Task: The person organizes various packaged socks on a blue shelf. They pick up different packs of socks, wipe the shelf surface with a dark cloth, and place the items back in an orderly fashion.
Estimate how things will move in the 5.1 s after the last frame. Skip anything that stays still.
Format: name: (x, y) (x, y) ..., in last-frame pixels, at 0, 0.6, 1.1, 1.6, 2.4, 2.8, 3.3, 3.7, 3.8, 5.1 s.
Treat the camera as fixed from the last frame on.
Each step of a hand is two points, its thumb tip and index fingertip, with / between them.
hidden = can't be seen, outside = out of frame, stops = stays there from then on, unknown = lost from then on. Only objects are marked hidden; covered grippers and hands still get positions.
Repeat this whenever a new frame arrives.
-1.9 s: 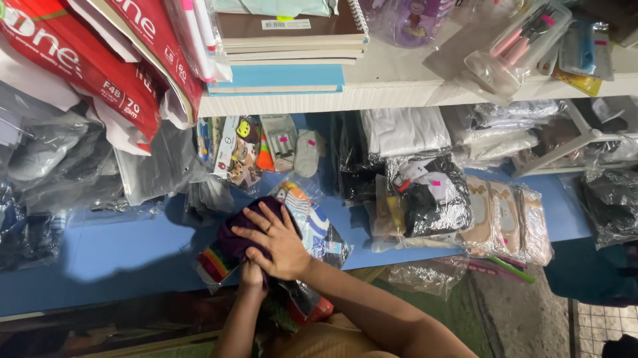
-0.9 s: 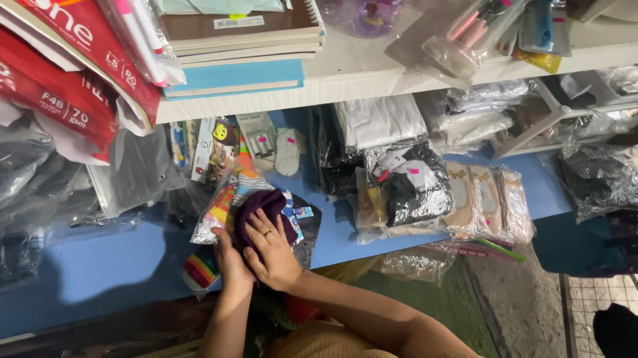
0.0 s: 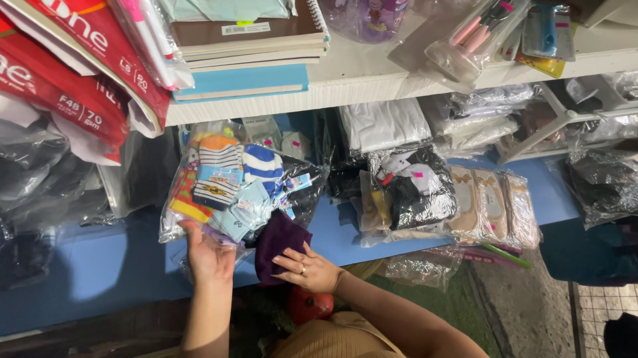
dark purple cloth: (279, 245) (337, 217) hidden hidden hidden (335, 206) stops
bag of colorful children's socks: (239, 194) (268, 229) (291, 221) (317, 222) (357, 223) (381, 240) (375, 235) (349, 222) (329, 207) hidden
small white ankle sock pack: (295, 146) (295, 146) (295, 146) (295, 146) (295, 146) (296, 143) (298, 133) hidden hidden (278, 145)
sock pack with pale printed card: (261, 132) (261, 132) (261, 132) (261, 132) (261, 132) (261, 132) (277, 136) hidden hidden (252, 148)
neon orange sock pack: (251, 157) (251, 157) (251, 157) (251, 157) (251, 157) (251, 157) (258, 149) hidden hidden (234, 167)
left hand: (179, 223)/(198, 200) (198, 209)/(225, 202) (230, 184)/(254, 178) (276, 168)/(298, 171) (279, 182)/(282, 189) (290, 155)/(288, 173) (280, 136)/(286, 139) (241, 133)/(247, 128) (229, 135)/(236, 128) (262, 170)/(262, 165)
right hand: (294, 278)/(279, 272) (332, 243)/(331, 218) (367, 268)/(331, 240) (347, 276)/(353, 243) (376, 265)/(378, 249) (397, 287)/(406, 271) (394, 281)/(404, 262) (372, 262)/(377, 241) (346, 242)/(350, 218) (292, 168)/(297, 162)

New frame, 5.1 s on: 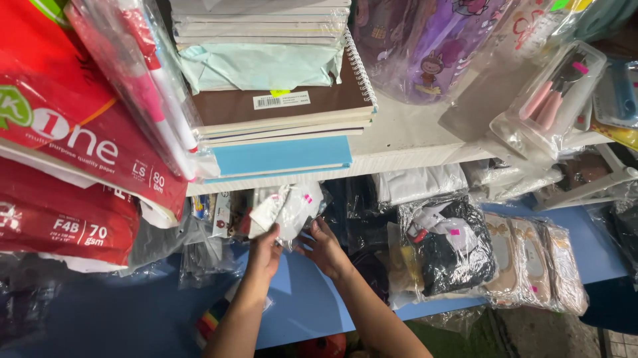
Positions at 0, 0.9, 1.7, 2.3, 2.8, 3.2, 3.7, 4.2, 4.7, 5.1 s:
bag of black socks with white label: (449, 244) (449, 244) (449, 244) (449, 244) (432, 241) (433, 244) (436, 253) (397, 271) (314, 201) (326, 199)
small white ankle sock pack: (299, 207) (265, 231) hidden hidden (280, 206) stops
sock pack with pale printed card: (269, 211) (255, 238) hidden hidden (261, 208) (261, 208) (261, 208) (261, 208) hidden hidden
neon orange sock pack: (246, 225) hidden hidden hidden (258, 219) stops
left hand: (277, 224)/(277, 216) (263, 245)/(250, 228) (245, 196)/(238, 189) (273, 200)/(262, 173) (402, 256)/(387, 251) (422, 252)/(413, 247) (415, 264)/(382, 248) (362, 279)/(358, 268) (281, 179)/(281, 183) (281, 175)/(264, 163)
right hand: (312, 225)/(316, 214) (271, 228)/(272, 214) (246, 197)/(244, 195) (379, 318)/(374, 307) (487, 265)/(493, 259) (476, 264)/(473, 262) (469, 268)/(471, 262) (433, 281)/(434, 261) (432, 313)/(426, 298) (451, 329)/(449, 317)

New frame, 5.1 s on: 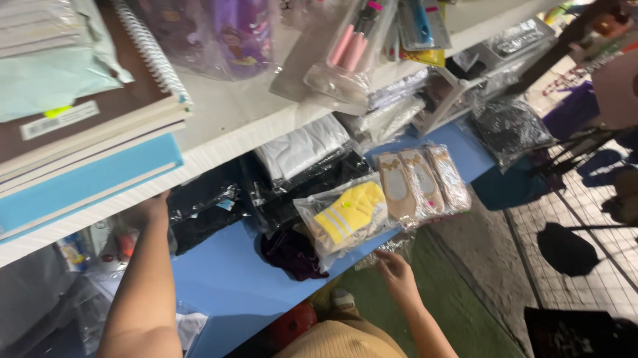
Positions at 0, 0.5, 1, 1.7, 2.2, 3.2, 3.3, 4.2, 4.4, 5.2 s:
yellow sock pack: (347, 216) (353, 210) (357, 214) (376, 238) (224, 214) (181, 199) (171, 208) (175, 185) (170, 186) (166, 192)
mustard sock pack: hidden hidden hidden hidden hidden (219, 183) (221, 185) (218, 169) (223, 170) (225, 164)
pack of beige liner socks: (422, 183) (422, 183) (422, 183) (422, 183) (422, 183) (422, 183) (422, 183) (422, 183) (418, 171) (417, 161)
left hand: (170, 184)/(145, 178) (315, 231)/(295, 223) (327, 230)/(321, 231) (345, 261)/(330, 242) (217, 238)/(216, 224) (171, 203)/(166, 216) (160, 211)/(157, 220) (226, 185)/(191, 170) (219, 160)/(188, 147) (233, 174)/(216, 161)
right hand: (379, 262)/(375, 252) (371, 202)/(380, 198) (363, 199)/(369, 195) (380, 225)/(382, 210) (340, 231)/(334, 215) (232, 177)/(221, 178) (239, 169)/(230, 170) (419, 202)/(415, 207) (432, 192)/(421, 199) (429, 171)/(438, 174)

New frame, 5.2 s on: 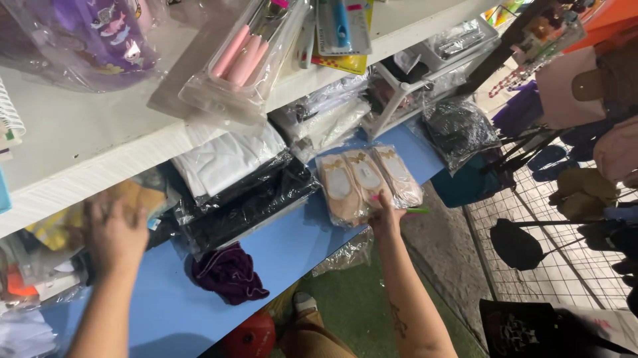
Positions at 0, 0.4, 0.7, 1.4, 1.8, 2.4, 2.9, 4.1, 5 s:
dark purple cloth: (227, 273) (227, 273) (227, 273) (227, 273) (227, 273) (227, 273) (227, 273) (227, 273) (195, 295)
mustard sock pack: (138, 199) (135, 232) stops
pack of beige liner socks: (367, 182) (391, 202) (386, 261) (344, 279) (391, 285) (255, 354) outside (119, 231) (128, 211)
pack of black liner socks: hidden hidden hidden (267, 290) (249, 298) outside hidden hidden hidden
left hand: (150, 209)/(127, 194) (275, 259)/(274, 248) (289, 258)/(308, 252) (239, 294)/(275, 290) (177, 315)/(229, 299) outside/(220, 342) outside (56, 214)/(52, 208) outside
right hand: (382, 191)/(393, 193) (408, 218)/(418, 207) (420, 279)/(412, 252) (386, 291)/(389, 246) (433, 306)/(433, 266) (310, 324)/(314, 283) (267, 330)/(257, 311) (315, 337)/(311, 317) (183, 312)/(186, 280)

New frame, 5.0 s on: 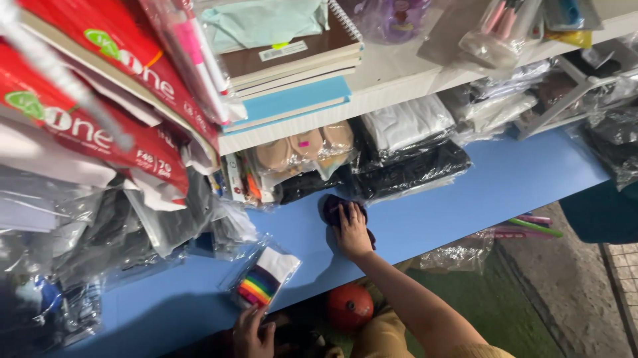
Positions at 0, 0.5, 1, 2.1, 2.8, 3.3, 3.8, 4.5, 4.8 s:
dark purple cloth: (344, 217) (300, 212) (295, 271) (460, 235) (401, 233) (345, 253) (359, 230) (402, 241) (453, 272)
rainbow-striped sock pack: (264, 278) (260, 274) (241, 278) (358, 216) (328, 237) (303, 231) (296, 238) (314, 248) (360, 233)
left hand: (273, 324)/(265, 306) (271, 279)/(233, 258) (236, 277)/(233, 274) (337, 223)/(360, 216) (301, 235)/(316, 220) (315, 273)/(294, 220) (273, 250)/(284, 227) (297, 254)/(310, 236) (399, 260)/(361, 210)
right hand: (334, 226)/(341, 203) (294, 229)/(289, 209) (283, 299)/(272, 291) (415, 266)/(397, 250) (374, 209)/(355, 201) (321, 242)/(315, 219) (332, 242)/(327, 210) (392, 234)/(388, 220) (452, 269)/(450, 254)

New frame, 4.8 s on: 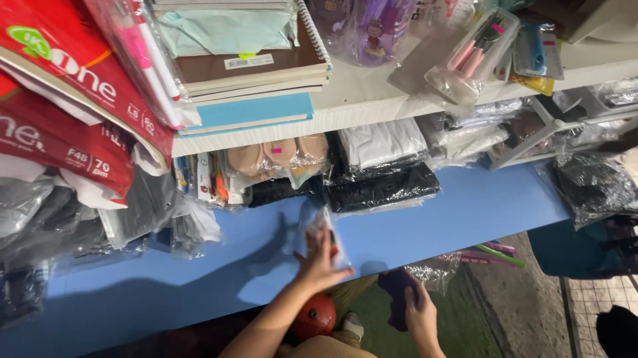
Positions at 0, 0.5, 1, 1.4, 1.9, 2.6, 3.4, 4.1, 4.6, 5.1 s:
dark purple cloth: (398, 293) (388, 297) (368, 302) (346, 302) (334, 305) (303, 282) (246, 231) (228, 267) (310, 260) (318, 249)
small white ankle sock pack: hidden hidden hidden hidden hidden (228, 248) (235, 268) (251, 256) (243, 263) (231, 226)
sock pack with pale printed card: hidden hidden hidden hidden hidden (212, 276) (237, 271) (255, 267) (252, 273) (240, 276)
left hand: (354, 274)/(323, 222) (235, 196)/(214, 188) (245, 182)/(225, 169) (235, 179)/(218, 156) (225, 178)/(214, 158) (209, 271)/(203, 235) (250, 290)/(227, 268) (217, 284)/(200, 270) (245, 304)/(232, 280) (202, 261)/(202, 254)
right hand: (406, 288)/(407, 273) (398, 291)/(401, 276) (375, 299)/(378, 281) (354, 302)/(357, 283) (338, 302)/(342, 283) (316, 274)/(314, 260) (233, 249)/(228, 236) (240, 298)/(222, 283) (318, 265)/(318, 254) (334, 244)/(329, 235)

